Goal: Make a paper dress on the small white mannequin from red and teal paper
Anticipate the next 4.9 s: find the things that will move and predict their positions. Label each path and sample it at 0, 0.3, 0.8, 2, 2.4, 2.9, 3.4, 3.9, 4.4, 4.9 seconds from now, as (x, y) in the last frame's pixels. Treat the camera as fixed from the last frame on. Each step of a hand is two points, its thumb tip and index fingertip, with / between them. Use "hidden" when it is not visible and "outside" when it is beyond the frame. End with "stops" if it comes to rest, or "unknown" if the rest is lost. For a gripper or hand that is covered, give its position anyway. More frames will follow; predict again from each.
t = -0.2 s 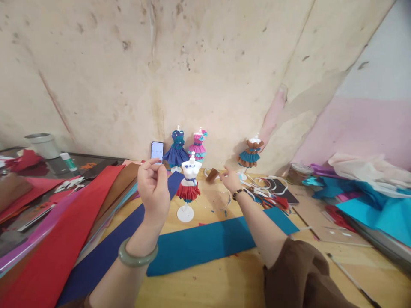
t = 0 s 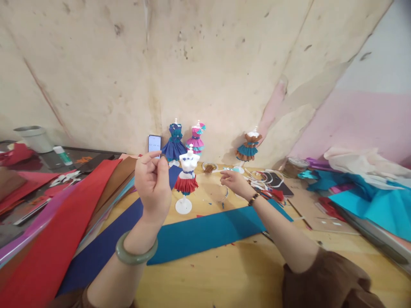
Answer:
large teal paper sheet: (215, 230) (215, 230) (231, 224) (224, 224) (222, 229) (217, 228) (219, 239) (217, 236) (217, 231) (217, 231)
left hand: (164, 159)/(161, 154) (187, 169)/(190, 167) (228, 227)/(233, 228) (197, 247)/(202, 236) (194, 231)/(198, 236) (187, 224)/(192, 227) (175, 220)/(178, 219) (171, 217)/(176, 212) (172, 213)/(172, 216) (175, 212)/(174, 215)
right hand: (222, 179)/(219, 174) (236, 197)/(238, 200) (215, 244)/(210, 241) (215, 228)/(214, 232) (223, 227)/(215, 221) (245, 212)/(242, 215) (256, 203)/(253, 201) (264, 197)/(255, 197) (266, 195)/(256, 190) (261, 205)/(255, 198)

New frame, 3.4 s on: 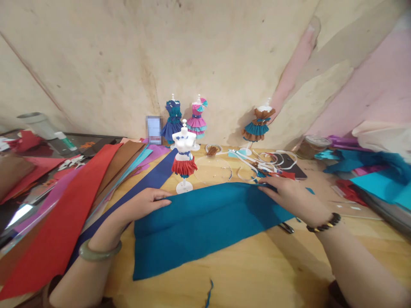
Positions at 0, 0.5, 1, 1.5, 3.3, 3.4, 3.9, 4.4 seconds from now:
large teal paper sheet: (215, 222) (215, 219) (214, 214) (214, 215) (223, 209) (223, 208) (218, 209) (218, 207)
black thread snips: (285, 227) (285, 227) (285, 227) (285, 227) (307, 240) (310, 233) (300, 215) (315, 201)
left hand: (172, 202)/(177, 201) (169, 199)/(176, 194) (170, 196)/(172, 198) (174, 194)/(174, 197) stops
right hand: (261, 186)/(257, 184) (270, 180)/(260, 179) (273, 177)/(262, 172) (266, 188)/(260, 181) (290, 262)/(287, 266) (280, 259)/(280, 260) (292, 224)/(276, 216) (295, 217)/(279, 208)

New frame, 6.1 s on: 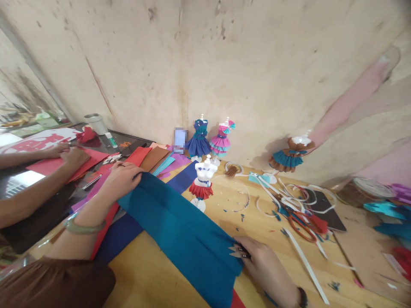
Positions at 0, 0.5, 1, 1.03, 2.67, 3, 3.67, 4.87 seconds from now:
large teal paper sheet: (180, 229) (171, 230) (168, 229) (169, 230) (164, 203) (163, 205) (164, 208) (165, 210)
black thread snips: (241, 251) (229, 250) (248, 250) (249, 253) (400, 237) (353, 254) outside (293, 297)
red paper scrap: (238, 300) (238, 300) (238, 300) (238, 300) (326, 208) (307, 225) (355, 272) (355, 272)
left hand: (141, 174)/(144, 174) (144, 175)/(146, 168) (159, 260)/(165, 252) (163, 267)/(168, 256) (200, 266)/(202, 273) (198, 278)/(206, 289) (198, 279)/(203, 288) (201, 285)/(205, 293)
right hand: (243, 252)/(229, 244) (228, 250)/(217, 246) (236, 247)/(234, 244) (237, 251)/(234, 250) (355, 221)/(354, 225) (335, 248)/(340, 252) (252, 294)/outside (286, 280)/(287, 301)

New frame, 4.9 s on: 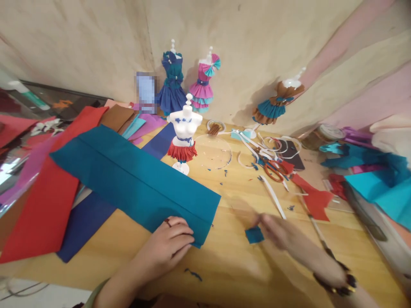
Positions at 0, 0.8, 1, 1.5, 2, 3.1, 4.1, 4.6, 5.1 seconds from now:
large teal paper sheet: (138, 182) (139, 182) (140, 183) (142, 189) (144, 191) (142, 189) stops
black thread snips: (265, 226) (226, 242) (225, 240) (224, 250) (223, 251) (225, 248) (229, 238) (220, 243) (226, 253)
left hand: (189, 240)/(194, 244) (188, 242)/(194, 246) (189, 243)/(195, 248) (172, 251)/(174, 243) (176, 251)/(176, 255) (179, 242)/(189, 244) (174, 245)/(188, 246) (176, 247)/(189, 247) (179, 248)/(188, 249)
right hand: (261, 216)/(259, 229) (216, 227)/(213, 246) (213, 225)/(212, 243) (212, 234)/(209, 253) (212, 234)/(210, 251) (215, 234)/(214, 251) (228, 244)/(222, 233) (222, 250)/(217, 236) (222, 238)/(225, 262)

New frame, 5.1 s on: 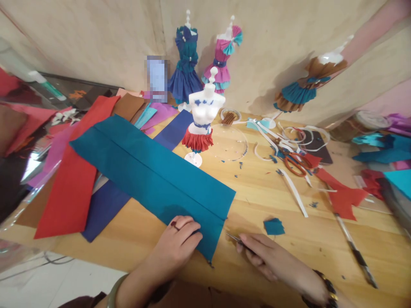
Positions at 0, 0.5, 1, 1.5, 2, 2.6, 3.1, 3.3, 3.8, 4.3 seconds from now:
black thread snips: (241, 245) (239, 244) (235, 243) (235, 242) (235, 243) (236, 245) (234, 243) (234, 244) (231, 242) (229, 241)
right hand: (237, 230)/(239, 253) (230, 226)/(230, 249) (222, 225)/(226, 248) (223, 227)/(227, 249) (226, 227)/(230, 248) (226, 228)/(230, 249) (225, 227)/(229, 248) (224, 227)/(228, 248) (221, 225)/(226, 246) (217, 225)/(223, 246)

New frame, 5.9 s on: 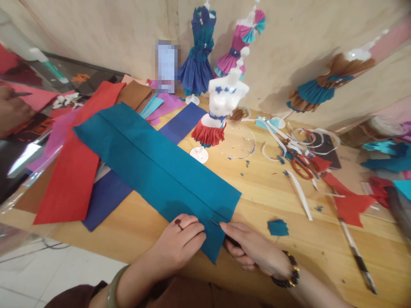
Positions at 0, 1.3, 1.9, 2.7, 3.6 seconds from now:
large teal paper sheet: (159, 173) (159, 173) (159, 174) (170, 174) (183, 186)
black thread snips: (228, 235) (222, 232) (262, 213) hidden (285, 206)
left hand: (199, 239)/(205, 238) (199, 242)/(206, 239) (201, 237)/(205, 239) (226, 233)/(225, 236) (177, 214)/(183, 211)
right hand: (216, 221)/(231, 242) (211, 218)/(223, 234) (265, 218)/(258, 214) (255, 208)/(244, 197) (267, 246)/(257, 236)

